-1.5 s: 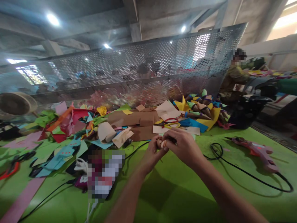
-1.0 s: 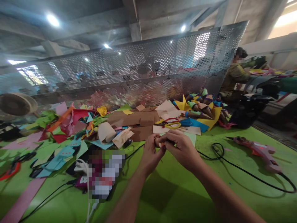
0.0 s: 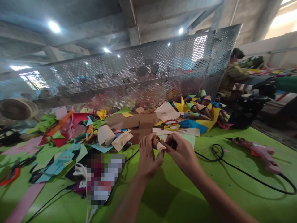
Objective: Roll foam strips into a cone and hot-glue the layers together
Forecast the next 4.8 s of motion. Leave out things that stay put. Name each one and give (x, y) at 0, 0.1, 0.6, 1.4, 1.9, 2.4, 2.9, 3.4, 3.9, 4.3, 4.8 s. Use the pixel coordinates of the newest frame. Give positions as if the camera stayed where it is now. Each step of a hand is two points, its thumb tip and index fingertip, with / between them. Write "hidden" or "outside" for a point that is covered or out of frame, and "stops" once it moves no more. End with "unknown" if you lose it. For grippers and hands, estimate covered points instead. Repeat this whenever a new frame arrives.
brown and peach rolled foam cone: (158, 144) (158, 144) (159, 145) (159, 144) (160, 146) (160, 147) (160, 145) (166, 149) (170, 151) stops
left hand: (161, 147)/(156, 135) (161, 148)/(156, 135) (162, 148)/(156, 135) (162, 148)/(156, 134) (164, 149)/(159, 141) (166, 151)/(159, 142) (165, 149)/(160, 141) (172, 152)/(166, 147) (174, 155)/(168, 150) stops
right hand: (162, 143)/(168, 146) (163, 143)/(168, 146) (164, 144)/(168, 146) (166, 147)/(163, 146) (164, 142)/(165, 145) (168, 144)/(165, 145) (167, 142)/(166, 143) (174, 147)/(170, 147) (176, 148)/(173, 149) stops

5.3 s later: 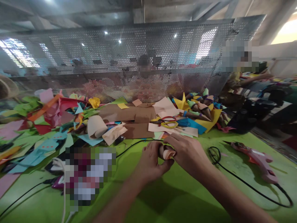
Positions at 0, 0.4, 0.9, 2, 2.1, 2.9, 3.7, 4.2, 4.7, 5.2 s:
brown and peach rolled foam cone: (167, 152) (166, 151) (164, 151) (159, 146) (158, 145) (160, 146) (161, 148) (162, 148) (162, 150) (163, 151)
left hand: (170, 159)/(165, 151) (169, 158)/(164, 150) (167, 156)/(162, 150) (159, 149)/(157, 140) (158, 149)/(157, 140) (161, 150)/(159, 139) (157, 148)/(158, 138) (156, 149)/(157, 139) (156, 150)/(159, 141) (156, 151)/(162, 142)
right hand: (172, 145)/(168, 147) (169, 146)/(167, 147) (163, 144)/(158, 139) (169, 147)/(165, 146) (168, 147)/(164, 147) (169, 146)/(168, 146) (171, 145)/(167, 141) (170, 144)/(165, 143) (170, 144)/(166, 146) (172, 143)/(168, 149)

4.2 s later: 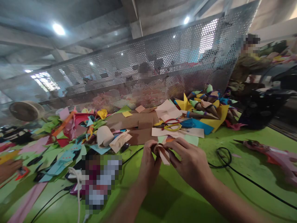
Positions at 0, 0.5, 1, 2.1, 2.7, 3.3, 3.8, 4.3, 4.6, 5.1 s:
pink hot glue gun: (278, 155) (278, 155) (278, 155) (278, 155) (278, 155) (278, 155) (278, 155) (278, 155) (263, 143) (200, 163)
left hand: (158, 154)/(157, 144) (158, 155)/(160, 146) (158, 156)/(161, 147) (162, 157)/(163, 148) (159, 154)/(158, 145) (158, 152)/(156, 145) (159, 152)/(156, 145) (156, 153)/(158, 146) stops
right hand: (169, 149)/(164, 147) (169, 148)/(166, 151) (172, 147)/(168, 154) (166, 147)/(164, 150) (166, 146)/(162, 147) (179, 152)/(172, 144) outside (278, 165)/(278, 164) (254, 167)/(250, 156) (187, 177)/(184, 170)

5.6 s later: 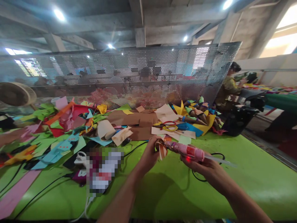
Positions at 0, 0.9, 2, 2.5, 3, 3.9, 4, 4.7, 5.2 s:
pink hot glue gun: (190, 152) (188, 153) (190, 150) (190, 149) (188, 151) (197, 145) (207, 143) (224, 150) (234, 154)
right hand: (182, 158)/(180, 155) (181, 158)/(180, 153) (183, 155)/(182, 149) (183, 155)/(182, 149) (182, 157)/(184, 156) (188, 152)/(185, 150) (197, 149)/(192, 149) unknown

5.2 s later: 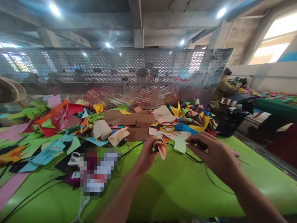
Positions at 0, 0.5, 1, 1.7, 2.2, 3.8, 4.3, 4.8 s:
brown and peach rolled foam cone: (161, 147) (161, 148) (160, 147) (162, 148) (162, 148) (162, 149) (164, 146) (162, 140)
left hand: (158, 150)/(161, 145) (158, 149)/(162, 143) (157, 147)/(161, 141) (158, 148)/(162, 143) (159, 150)/(163, 146) (160, 149)/(163, 146) (166, 153)/(166, 143) (160, 147)/(161, 139)
right hand: (188, 144)/(187, 143) (165, 143)/(164, 144) (164, 142)/(162, 144) (162, 140)/(165, 144) (161, 140)/(164, 143) (159, 140)/(164, 142) (158, 142)/(162, 137) (158, 128)/(162, 127)

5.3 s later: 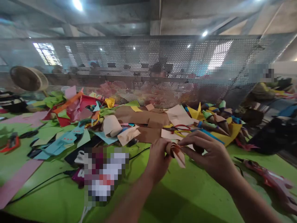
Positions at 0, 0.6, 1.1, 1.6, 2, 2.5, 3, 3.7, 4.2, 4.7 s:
brown and peach rolled foam cone: (176, 152) (176, 153) (177, 154) (179, 157) (179, 157) (180, 158) (180, 158) (181, 161) stops
left hand: (168, 152)/(173, 147) (167, 151)/(172, 146) (167, 153)/(173, 148) (169, 156)/(175, 152) (169, 157)/(175, 154) (170, 158)/(176, 154) (171, 158)/(176, 154) (171, 162)/(178, 156) (175, 168)/(180, 159) (178, 170)/(180, 162)
right hand: (182, 145)/(180, 146) (182, 146)/(179, 147) (181, 147)/(180, 149) (179, 146)/(181, 150) (179, 147)/(181, 151) (181, 146)/(181, 148) (181, 148)/(182, 150) (179, 151)/(178, 151) (179, 151)/(183, 153) (178, 151)/(182, 153)

